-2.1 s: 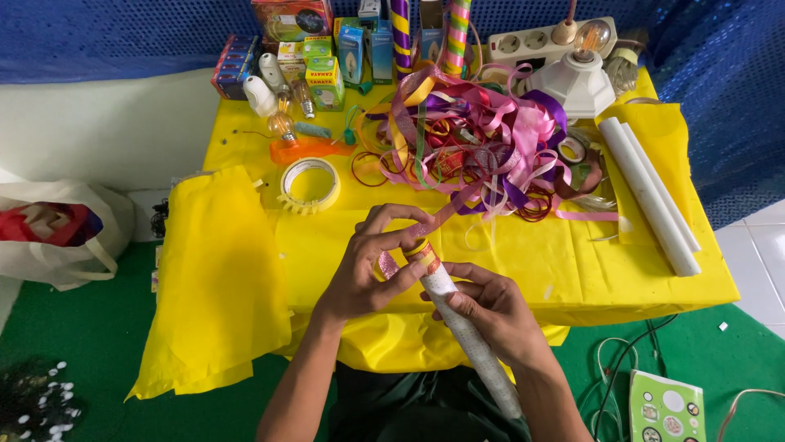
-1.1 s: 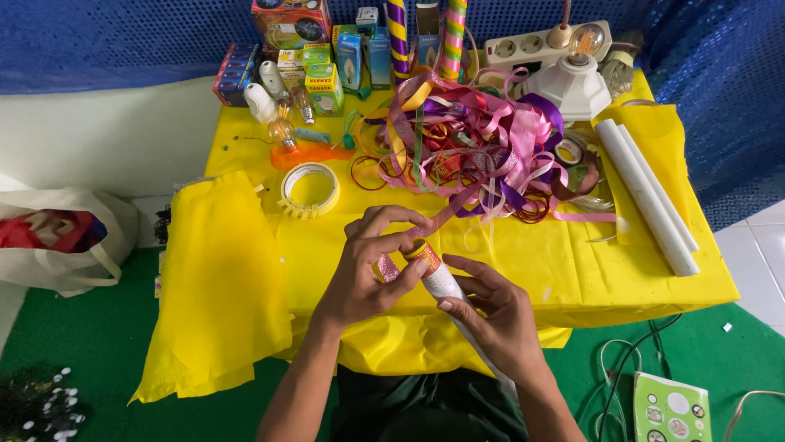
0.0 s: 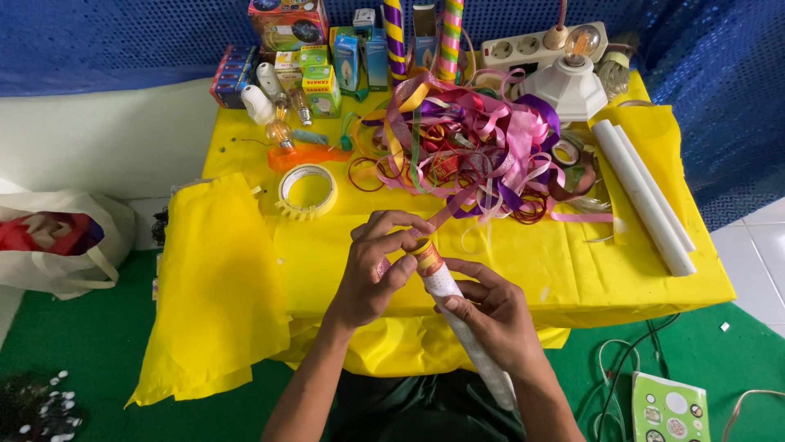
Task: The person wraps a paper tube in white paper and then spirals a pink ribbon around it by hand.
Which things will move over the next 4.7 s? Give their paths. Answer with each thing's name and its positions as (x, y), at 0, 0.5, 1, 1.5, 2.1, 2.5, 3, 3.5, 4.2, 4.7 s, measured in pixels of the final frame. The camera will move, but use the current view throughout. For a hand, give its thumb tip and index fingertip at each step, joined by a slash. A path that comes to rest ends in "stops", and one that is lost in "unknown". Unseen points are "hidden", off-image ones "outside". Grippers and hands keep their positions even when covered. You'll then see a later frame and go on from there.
white paper-wrapped tube: (467, 327) (465, 329) (467, 331) (460, 306) (459, 306) (462, 305) (460, 323) (460, 331) (461, 324) (443, 298)
left hand: (414, 258)/(417, 265) (418, 273)/(419, 271) (424, 274)/(411, 276) (425, 268)/(410, 273) (423, 266)/(412, 270) (432, 266)/(413, 272) (436, 286)/(431, 277) (436, 282)/(424, 282) (437, 275)/(440, 240) (420, 253)/(424, 235)
right hand: (446, 301)/(440, 265) (448, 307)/(435, 266) (451, 309)/(440, 266) (438, 304)/(454, 256) (433, 306)/(457, 257) (435, 303)/(463, 257) (452, 311)/(448, 263) (454, 312)/(445, 264) (456, 293)/(445, 263) (434, 315)/(433, 284)

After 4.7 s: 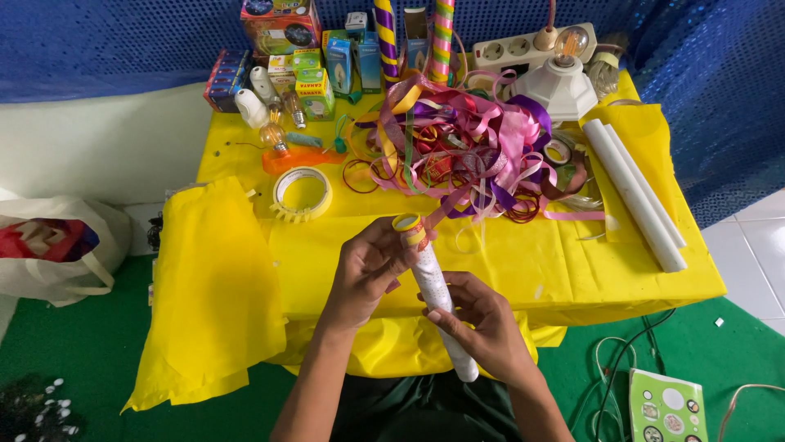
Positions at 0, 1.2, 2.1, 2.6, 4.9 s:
white paper-wrapped tube: (438, 298) (435, 307) (386, 250) (407, 237) (384, 84)
left hand: (414, 254)/(418, 236) (408, 262)/(413, 239) (358, 239)/(359, 220) (426, 280)/(397, 259) outside/(462, 33)
right hand: (429, 316)/(428, 285) (426, 321)/(436, 288) (472, 310)/(465, 287) (491, 281)/(487, 263) outside

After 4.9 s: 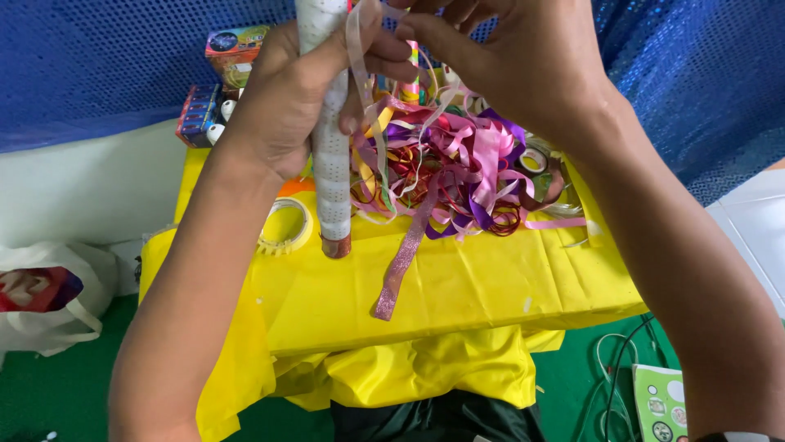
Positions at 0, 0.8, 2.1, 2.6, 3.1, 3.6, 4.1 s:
white paper-wrapped tube: (328, 110) (309, 111) hidden (310, 92) (358, 133) (361, 139) (392, 146)
long pink satin ribbon: (493, 145) (493, 145) hidden (519, 137) (544, 50) (543, 125) (464, 158)
thin white strip: (374, 110) (403, 54) (307, 23) (381, 139) (404, 216) (396, 240) (373, 272)
left hand: (374, 13)/(398, 57) (373, 64)/(375, 41) unknown
right hand: (408, 17)/(422, 14) (443, 27)/(443, 31) (483, 107)/(487, 113) (522, 137)/(502, 129) (558, 54)/(564, 56) (530, 50)/(538, 69) (486, 109)/(488, 123)

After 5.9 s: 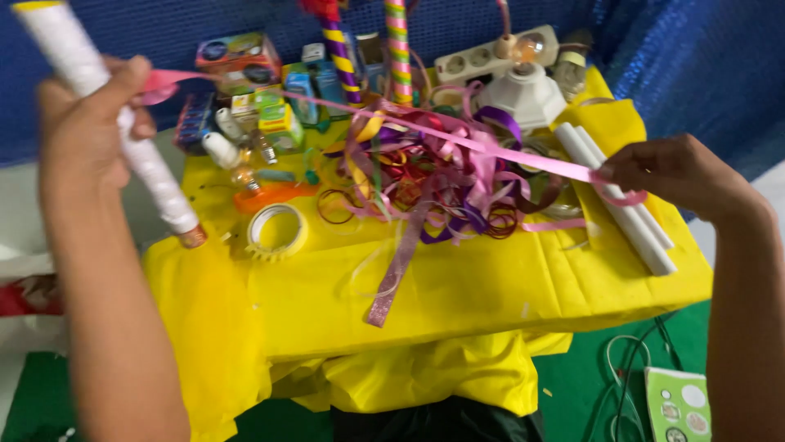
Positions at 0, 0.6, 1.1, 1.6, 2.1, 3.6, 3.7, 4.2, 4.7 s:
white paper-wrapped tube: (120, 129) (246, 131) (259, 136) (257, 135) (184, 131) (243, 145) (238, 144) (249, 145) (249, 151)
long pink satin ribbon: (411, 125) (302, 156) (352, 116) (363, 119) (360, 96) (370, 190) (369, 191) (365, 189) (350, 191)
wide pink satin ribbon: (481, 166) (481, 166) (481, 166) (481, 166) (481, 166) (481, 166) (481, 166) (447, 127) (425, 88)
left hand: (143, 64)/(123, 78) (312, 95)/(298, 106) (335, 107)/(320, 124) (325, 111)/(317, 112) (244, 85)/(230, 80) (302, 124)/(294, 109) (298, 123)/(291, 102) (309, 125)/(304, 105) (309, 131)/(304, 114)
right hand: (613, 178)/(602, 179) (372, 112)/(341, 75) (371, 117)/(369, 119) (408, 125)/(408, 129) (477, 108)/(478, 114) (508, 92)/(503, 94) (527, 73)/(518, 75) (457, 104)/(456, 108) (467, 73)/(459, 80)

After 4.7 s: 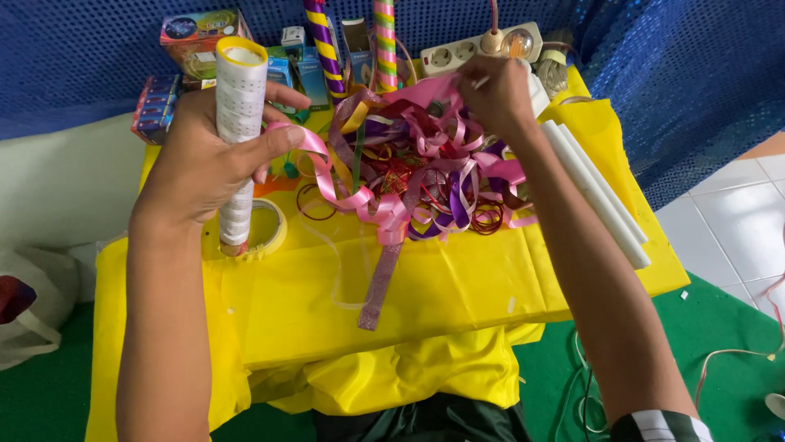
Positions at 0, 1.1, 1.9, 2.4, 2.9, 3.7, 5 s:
white paper-wrapped tube: (239, 153) (235, 162) (322, 187) (341, 213) (350, 238) (318, 242) (356, 234)
long pink satin ribbon: (350, 200) (347, 208) (381, 214) (401, 185) (399, 177) (417, 205) (415, 209)
wide pink satin ribbon: (432, 93) (495, 151) stops
left hand: (307, 134)/(301, 115) (302, 145)/(306, 123) (397, 185)/(386, 129) (363, 151)/(365, 120) (375, 164)/(397, 203) (419, 215)/(386, 184) (394, 199)/(410, 218)
right hand: (465, 76)/(456, 82) (450, 137)/(429, 114) (402, 196)/(388, 162) (437, 174)/(438, 162) (413, 174)/(417, 175) (432, 214)/(422, 206) (426, 227)/(418, 214)

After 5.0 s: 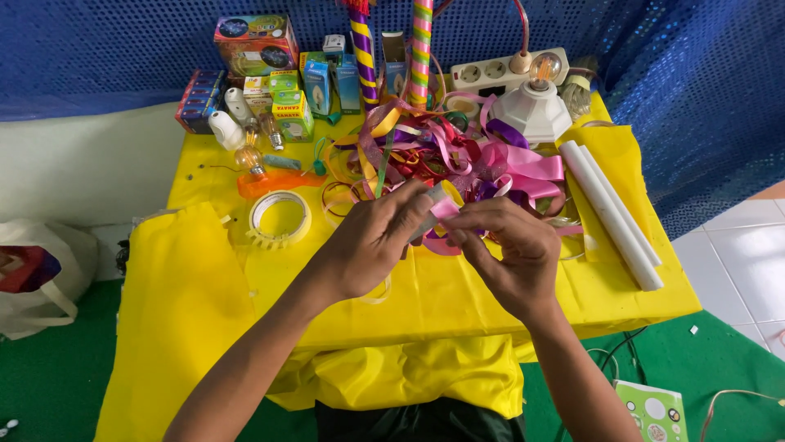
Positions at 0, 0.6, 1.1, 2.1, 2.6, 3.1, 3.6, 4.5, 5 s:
white paper-wrapped tube: (386, 233) (370, 253) (367, 252) (353, 259) (349, 258) (344, 246) (347, 240) (318, 162) (305, 153)
long pink satin ribbon: (444, 215) (452, 235) (450, 239) (458, 234) (458, 234) (453, 230) (440, 238) (430, 190) (409, 184)
left hand: (427, 203)/(437, 224) (450, 224)/(443, 221) (440, 229)/(442, 218) (458, 243)/(440, 215) (459, 241)/(439, 217) (461, 231)/(442, 209) (452, 230)/(433, 215) (432, 144)/(399, 147) (408, 127)/(388, 124)
right hand: (453, 233)/(447, 219) (463, 234)/(490, 214) (457, 238)/(466, 216) (470, 242)/(468, 236) (470, 241)/(465, 236) (469, 221)/(463, 233) (466, 222)/(459, 228) outside (301, 231)/(300, 214)

